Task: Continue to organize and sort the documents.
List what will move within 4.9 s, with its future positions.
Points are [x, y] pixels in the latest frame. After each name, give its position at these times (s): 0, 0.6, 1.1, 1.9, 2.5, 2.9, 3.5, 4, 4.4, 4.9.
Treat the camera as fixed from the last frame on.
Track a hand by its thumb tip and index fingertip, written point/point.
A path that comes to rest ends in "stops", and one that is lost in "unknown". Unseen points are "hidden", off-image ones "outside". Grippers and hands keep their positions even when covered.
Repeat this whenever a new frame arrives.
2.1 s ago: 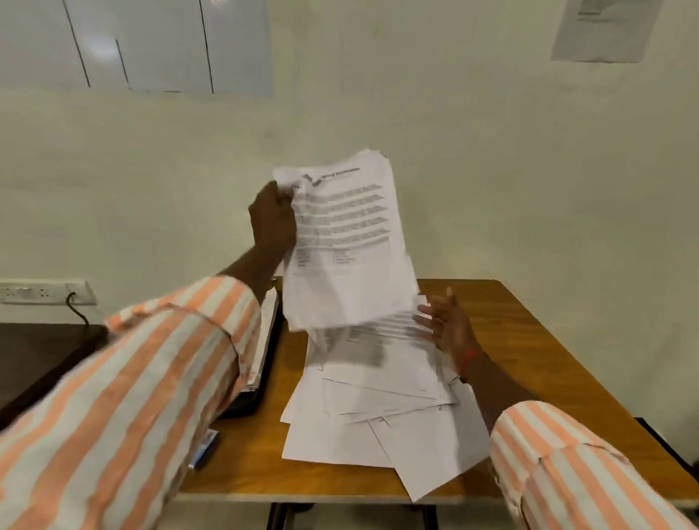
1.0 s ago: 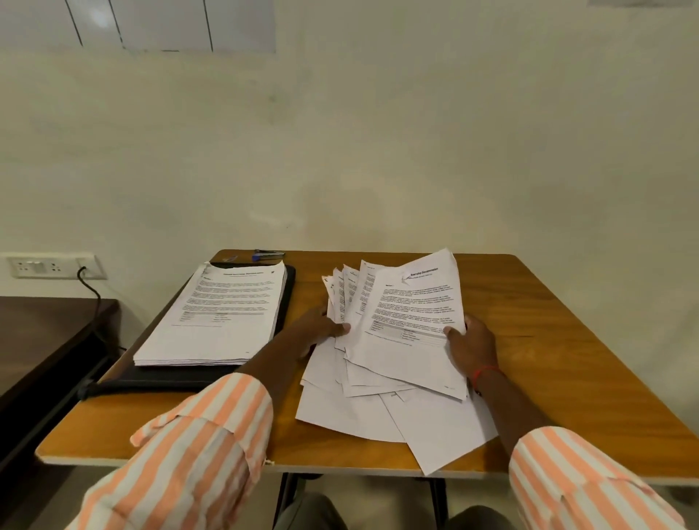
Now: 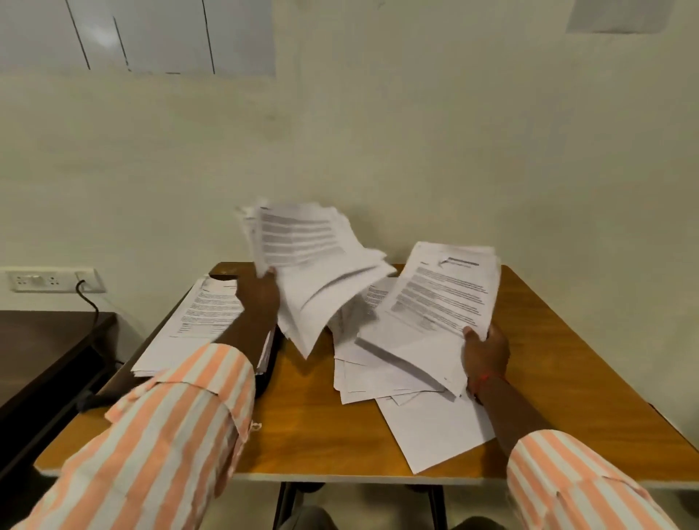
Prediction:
stack of printed documents with torn title page: [437, 311] [459, 297] [432, 316] [439, 313] [439, 318] [438, 318] [423, 319] [432, 314] [470, 296] [389, 334]
bunch of loose printed sheets: [311, 268] [364, 362] [354, 371] [397, 402] [366, 381] [379, 390] [379, 390] [379, 390] [379, 390] hidden
printed paper sheet: hidden hidden hidden hidden [338, 342] [339, 343] [329, 336] [294, 261] [350, 327] [325, 369]
left hand: [271, 269]/[266, 272] [328, 329]/[312, 318] [326, 329]/[321, 332] [362, 347]/[354, 333] [320, 338]/[322, 329] [327, 331]/[320, 321] [288, 308]/[295, 297] [230, 254]/[232, 238] [290, 300]/[294, 293] [308, 317]/[301, 306]
right hand: [469, 330]/[471, 320] [486, 321]/[490, 312] [466, 325]/[467, 315] [471, 325]/[469, 315] [473, 328]/[473, 323] [470, 327]/[471, 321] [461, 325]/[460, 317] [470, 323]/[469, 314] [492, 320]/[494, 312] [416, 329]/[415, 325]

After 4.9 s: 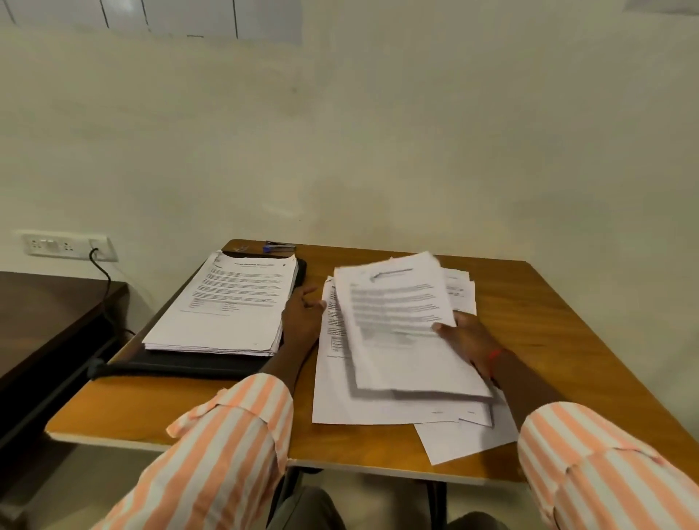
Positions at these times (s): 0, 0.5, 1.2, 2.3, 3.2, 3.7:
stack of printed documents with torn title page: [404, 325] [407, 339] [420, 330] [365, 342] [372, 332] [369, 352]
right hand: [434, 322]/[432, 317] [439, 332]/[433, 320] [451, 335]/[442, 321] [447, 318]/[454, 320] [451, 317]/[470, 301] [406, 321]/[411, 310]

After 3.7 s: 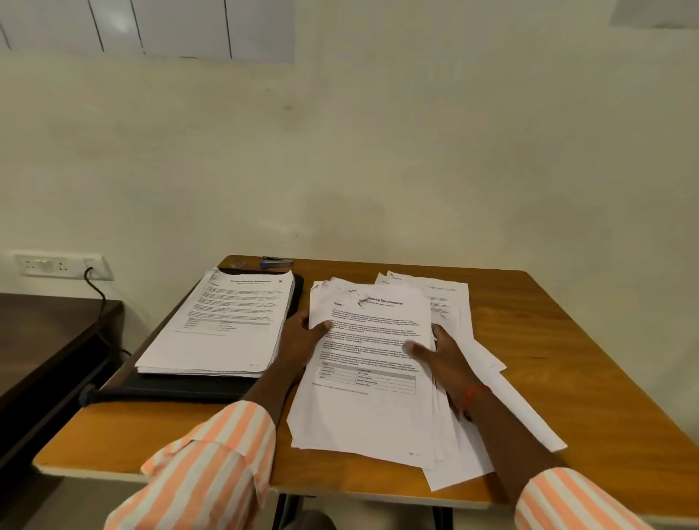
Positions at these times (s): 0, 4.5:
stack of printed documents with torn title page: [369, 369] [380, 326]
left hand: [330, 322]/[321, 309] [348, 317]/[345, 317]
right hand: [406, 337]/[411, 325] [406, 372]/[411, 356]

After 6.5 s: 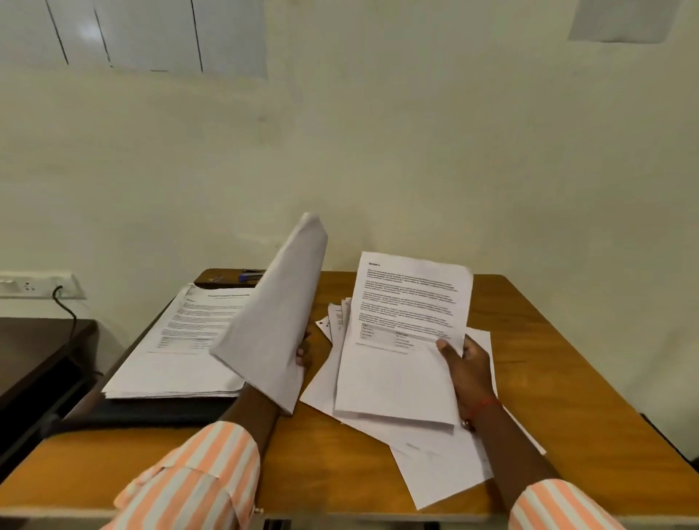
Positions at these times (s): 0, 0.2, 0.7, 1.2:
stack of printed documents with torn title page: hidden hidden [376, 353] [379, 321]
printed page with table: [404, 337] [401, 340] [437, 356] hidden
right hand: [439, 341]/[440, 329] [436, 343]/[438, 330] [425, 339]/[419, 334] [406, 322]/[411, 306]

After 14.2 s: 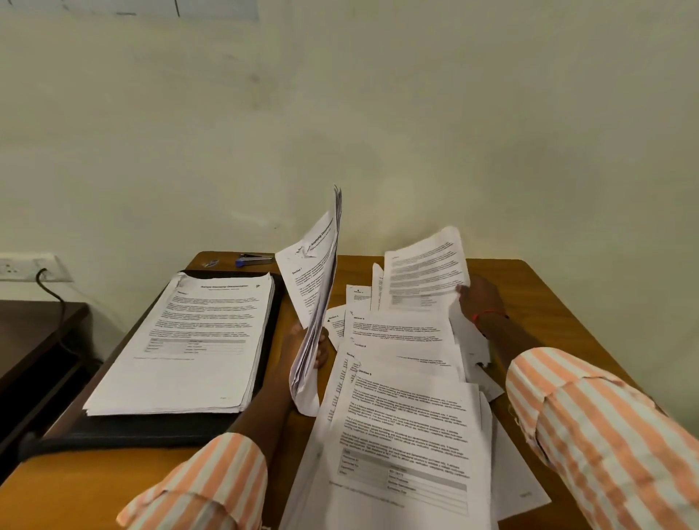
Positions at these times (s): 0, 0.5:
printed paper sheet: [426, 273] [460, 237]
right hand: [463, 287]/[463, 289] [512, 240]/[506, 243]

